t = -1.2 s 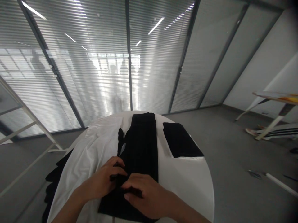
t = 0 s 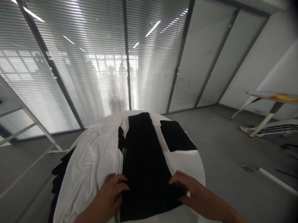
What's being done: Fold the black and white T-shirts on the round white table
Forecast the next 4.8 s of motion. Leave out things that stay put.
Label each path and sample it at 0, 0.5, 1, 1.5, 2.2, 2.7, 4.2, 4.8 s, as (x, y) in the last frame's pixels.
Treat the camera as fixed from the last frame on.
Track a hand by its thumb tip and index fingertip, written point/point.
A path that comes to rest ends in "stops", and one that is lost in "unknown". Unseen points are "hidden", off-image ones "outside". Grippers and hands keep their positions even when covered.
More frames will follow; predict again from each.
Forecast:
black T-shirt: (144, 167) (146, 171) (145, 167) (145, 169) (147, 170) (145, 163) (145, 163) (146, 161)
left hand: (114, 197)/(130, 191) (122, 181)/(130, 179) (132, 195)/(138, 175) (138, 143)/(140, 139) (136, 143)/(136, 142) (130, 137)/(129, 131) (129, 130)/(129, 129) (129, 131)/(128, 127)
right hand: (183, 196)/(170, 187) (168, 175)/(161, 167) (161, 196)/(153, 176) (147, 143)/(146, 138) (147, 148)/(146, 142) (148, 135)/(149, 131) (150, 127)/(150, 128) (152, 125)/(152, 124)

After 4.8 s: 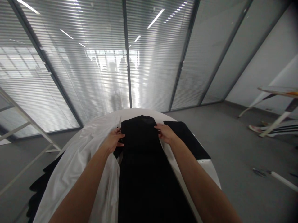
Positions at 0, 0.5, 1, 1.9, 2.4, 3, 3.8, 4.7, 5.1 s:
black T-shirt: (146, 172) (145, 171) (143, 170) (143, 172) (144, 177) stops
left hand: (126, 135)/(125, 129) (130, 133)/(128, 128) (123, 128)/(123, 126) (122, 131)/(120, 129) (123, 140)/(126, 136) (124, 145)/(129, 147) (136, 145)/(135, 136) (128, 137)/(129, 131) (128, 138)/(128, 133)
right hand: (154, 127)/(154, 126) (155, 127)/(155, 124) (153, 125)/(153, 119) (158, 127)/(154, 121) (161, 133)/(156, 130) (161, 142)/(152, 144) (142, 138)/(143, 133) (153, 135)/(153, 130) (153, 134)/(153, 134)

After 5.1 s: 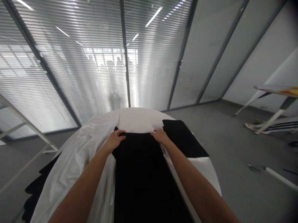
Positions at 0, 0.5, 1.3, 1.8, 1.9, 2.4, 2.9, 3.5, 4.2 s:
black T-shirt: (143, 177) (142, 176) (142, 174) (143, 171) (145, 170) (145, 169) (145, 173) (145, 173) (146, 175)
left hand: (127, 137)/(127, 132) (127, 132)/(126, 126) (121, 131)/(120, 128) (120, 126)/(119, 124) (120, 126)/(119, 123) (122, 130)/(122, 124) (120, 136)/(122, 132) (126, 137)/(129, 139) (133, 168)/(139, 142)
right hand: (152, 133)/(153, 133) (150, 132)/(153, 135) (150, 125)/(149, 125) (152, 121)/(152, 122) (153, 120)/(153, 121) (158, 121)/(158, 123) (159, 127)/(155, 127) (160, 135)/(156, 137) (156, 141)/(152, 136)

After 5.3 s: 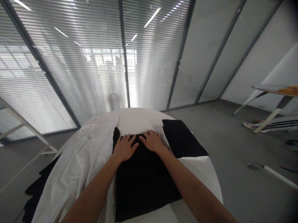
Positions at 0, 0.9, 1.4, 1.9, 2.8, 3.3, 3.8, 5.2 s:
black T-shirt: (143, 177) (143, 176) (140, 153) (143, 163) (143, 169) (140, 150) (139, 152) (178, 113)
left hand: (137, 144)/(135, 136) (123, 137)/(127, 134) (118, 128)/(121, 125) (120, 158)/(128, 154) (131, 151)/(130, 149) (133, 137)/(132, 130) (136, 142)/(133, 134) (116, 138)/(114, 133)
right hand: (141, 137)/(143, 133) (153, 140)/(152, 138) (150, 127)/(149, 125) (163, 146)/(159, 144) (155, 155)/(153, 152) (143, 134)/(142, 128) (138, 140)/(139, 134) (192, 110)/(189, 110)

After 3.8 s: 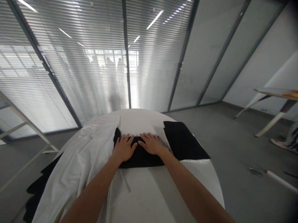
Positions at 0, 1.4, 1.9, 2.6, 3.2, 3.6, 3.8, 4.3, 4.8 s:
black T-shirt: (140, 153) (179, 116) (185, 140) (194, 141) stops
white T-shirt: (81, 165) (81, 165) (81, 165) (81, 165) (80, 163) (95, 172) (93, 172) (93, 174) (95, 170)
left hand: (137, 143)/(134, 135) (117, 138)/(116, 133) (118, 138)/(116, 134) (118, 138)/(117, 135) (115, 135)/(114, 130) (98, 131)/(98, 126) (92, 132)/(93, 128) (100, 133)/(99, 130) (106, 117)/(106, 116)
right hand: (139, 142)/(141, 135) (194, 112)/(191, 113) (195, 138)/(197, 136) (144, 152)/(144, 143) (145, 153)/(145, 143) unknown

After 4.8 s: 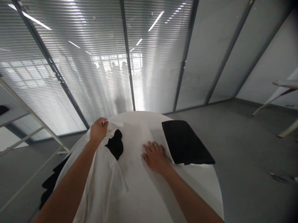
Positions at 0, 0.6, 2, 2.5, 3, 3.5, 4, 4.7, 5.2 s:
white T-shirt: (97, 170) (91, 180) (89, 185) (97, 155) (92, 166) (93, 186) (97, 179) (97, 167) hidden
left hand: (106, 121)/(106, 120) (115, 104)/(115, 106) (113, 105)/(115, 108) unknown
right hand: (144, 155)/(144, 145) (145, 151)/(147, 140) (131, 134)/(129, 129) (154, 108)/(154, 110) (144, 116)/(149, 120) (122, 125)/(123, 126) (132, 150)/(130, 134) (157, 99)/(157, 98) unknown

